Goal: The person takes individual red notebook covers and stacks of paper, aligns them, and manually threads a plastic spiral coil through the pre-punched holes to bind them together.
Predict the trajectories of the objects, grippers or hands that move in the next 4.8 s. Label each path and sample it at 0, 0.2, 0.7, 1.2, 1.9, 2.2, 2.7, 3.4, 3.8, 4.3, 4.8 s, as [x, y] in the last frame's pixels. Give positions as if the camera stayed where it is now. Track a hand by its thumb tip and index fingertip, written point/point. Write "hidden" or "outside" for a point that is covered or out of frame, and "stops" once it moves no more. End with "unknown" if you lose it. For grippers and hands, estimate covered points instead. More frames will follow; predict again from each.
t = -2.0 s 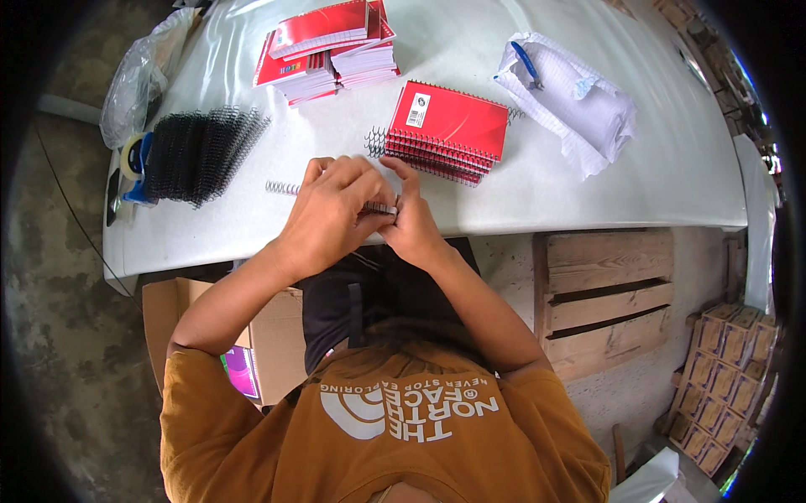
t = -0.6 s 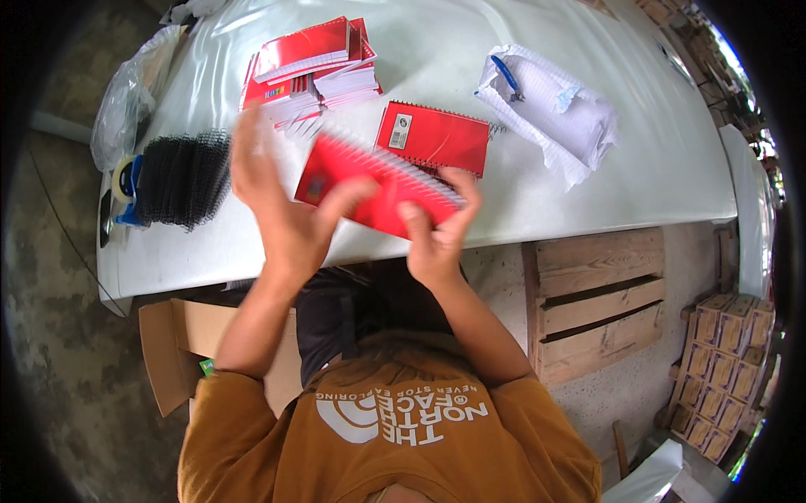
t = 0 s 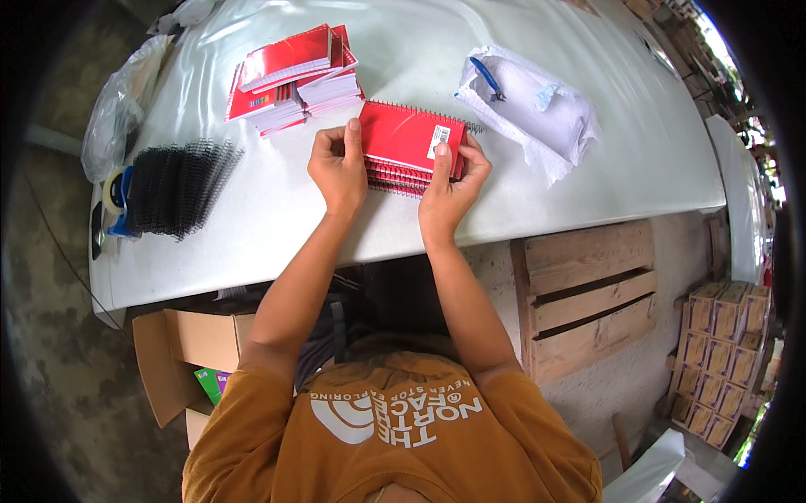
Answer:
red spiral notebook: [411, 138] [414, 136] [446, 134] stops
stack of red spiral notebooks: [403, 176] [405, 175] [438, 169] stops
red punched notebook: [286, 58] [286, 58] [286, 58] [286, 58] [365, 208] [375, 205] [373, 203] [375, 195] [375, 197] [370, 211] [350, 245]
black spiral coil: hidden hidden hidden hidden hidden hidden hidden [275, 201] [299, 193] [297, 201] [276, 196]
left hand: [357, 128]/[349, 126] [356, 136]/[359, 128] [388, 121]/[393, 126] [278, 133]/[288, 107] [223, 200]/[215, 196] [216, 203]/[208, 203] [216, 200]/[206, 204] [277, 185]/[285, 189] [309, 175]/[306, 205] [313, 217]/[318, 175] [348, 299]/[323, 231]
right hand: [448, 150]/[462, 137] [455, 143]/[471, 129] [488, 146]/[498, 132] [477, 180]/[485, 157] [378, 214]/[367, 196] [386, 213]/[377, 194] [387, 211]/[376, 193] [388, 205]/[380, 185] [388, 206]/[377, 187] [382, 216]/[367, 199] [358, 248]/[341, 232]

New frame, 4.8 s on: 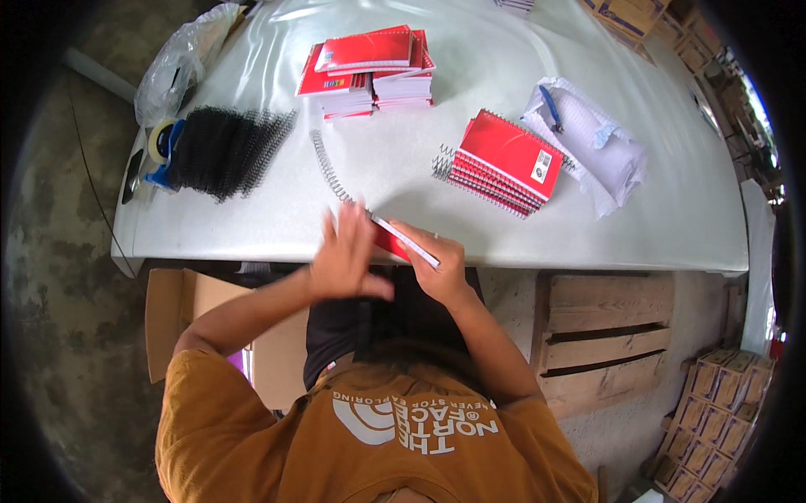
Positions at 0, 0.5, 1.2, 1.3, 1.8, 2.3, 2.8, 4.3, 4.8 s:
red punched notebook: [398, 241] [387, 252] [378, 220] [384, 224] [394, 225] [510, 154] [509, 150] [500, 152] [500, 152]
black spiral coil: [331, 179] [346, 187] [371, 202] [369, 210] [379, 214] [495, 175] [497, 173] [490, 173] [490, 173]
red punched notebook: [364, 50] [364, 50] [364, 50] [364, 50] [364, 50] [364, 50] [364, 50] [399, 213] [413, 203]
left hand: [381, 295]/[372, 223] [387, 273]/[362, 191] [418, 261]/[427, 220] [413, 248]/[428, 221] [418, 238]/[432, 217] [479, 155]/[465, 127] [444, 122]/[447, 156] [368, 222]/[380, 198] [252, 159]/[241, 156]
right hand: [404, 246]/[392, 226] [394, 251]/[388, 219] [394, 238]/[417, 182] [394, 237]/[424, 178] [402, 230]/[423, 184] [545, 198]/[561, 169] [544, 170]/[551, 162] [440, 182]/[417, 168] [426, 213]/[420, 193]

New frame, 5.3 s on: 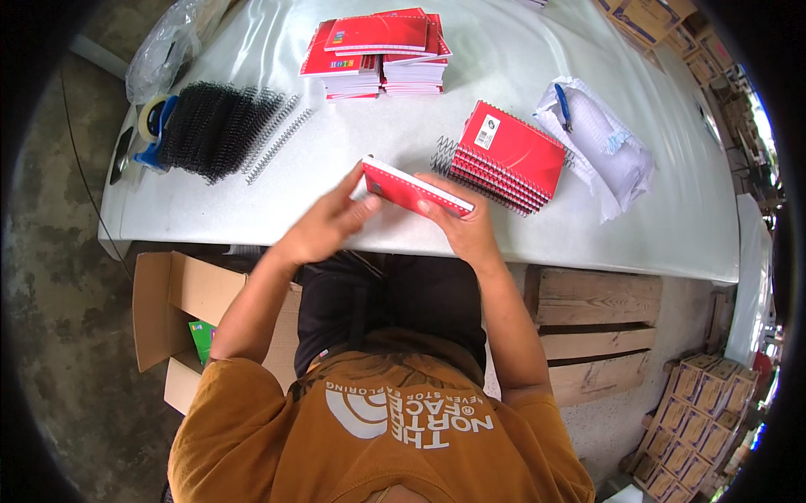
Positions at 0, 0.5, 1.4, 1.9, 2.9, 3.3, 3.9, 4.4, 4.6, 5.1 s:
red punched notebook: [414, 190] [413, 194] [400, 235] [396, 240] [330, 255] [380, 213] [385, 228] [329, 232] [401, 208] [374, 210]
black spiral coil: [353, 180] [338, 163] [318, 178] [337, 191] [283, 240] [341, 173] [347, 191] [310, 246] [353, 170] [353, 191]
left hand: [373, 202]/[365, 168] [355, 160]/[349, 170] [380, 297]/[377, 232] [397, 283]/[380, 198] [409, 120]/[430, 79] [397, 304]/[397, 215] [417, 257]/[392, 170] [398, 83]/[413, 36] [435, 161]/[418, 159] [433, 225]/[375, 120]
right hand: [423, 201]/[419, 181] [424, 205]/[419, 185] [408, 231]/[399, 207] [397, 242]/[391, 218] [330, 269]/[337, 262] [387, 228]/[385, 201] [380, 244]/[412, 178] [344, 248]/[344, 242] [400, 211]/[412, 194] [393, 218]/[383, 201]

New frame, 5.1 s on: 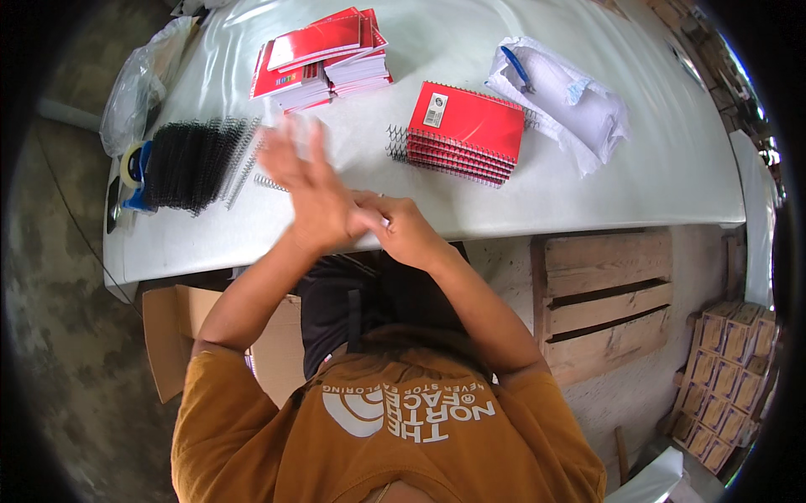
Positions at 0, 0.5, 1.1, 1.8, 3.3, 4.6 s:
red punched notebook: [346, 211] [344, 215] [346, 195] [344, 196] [335, 206] [467, 109]
black spiral coil: [309, 197] [315, 204] [316, 172] [318, 187] [322, 199] [477, 82]
left hand: [396, 215]/[316, 126] [378, 197]/[337, 135] [394, 271]/[360, 190] [363, 202]/[368, 176] [373, 205]/[376, 185] [309, 71]/[313, 48]
right hand: [363, 216]/[350, 201] [361, 224]/[348, 212] [365, 211]/[351, 184] [354, 210]/[346, 194] [362, 216]/[353, 210] [439, 192]/[471, 167]

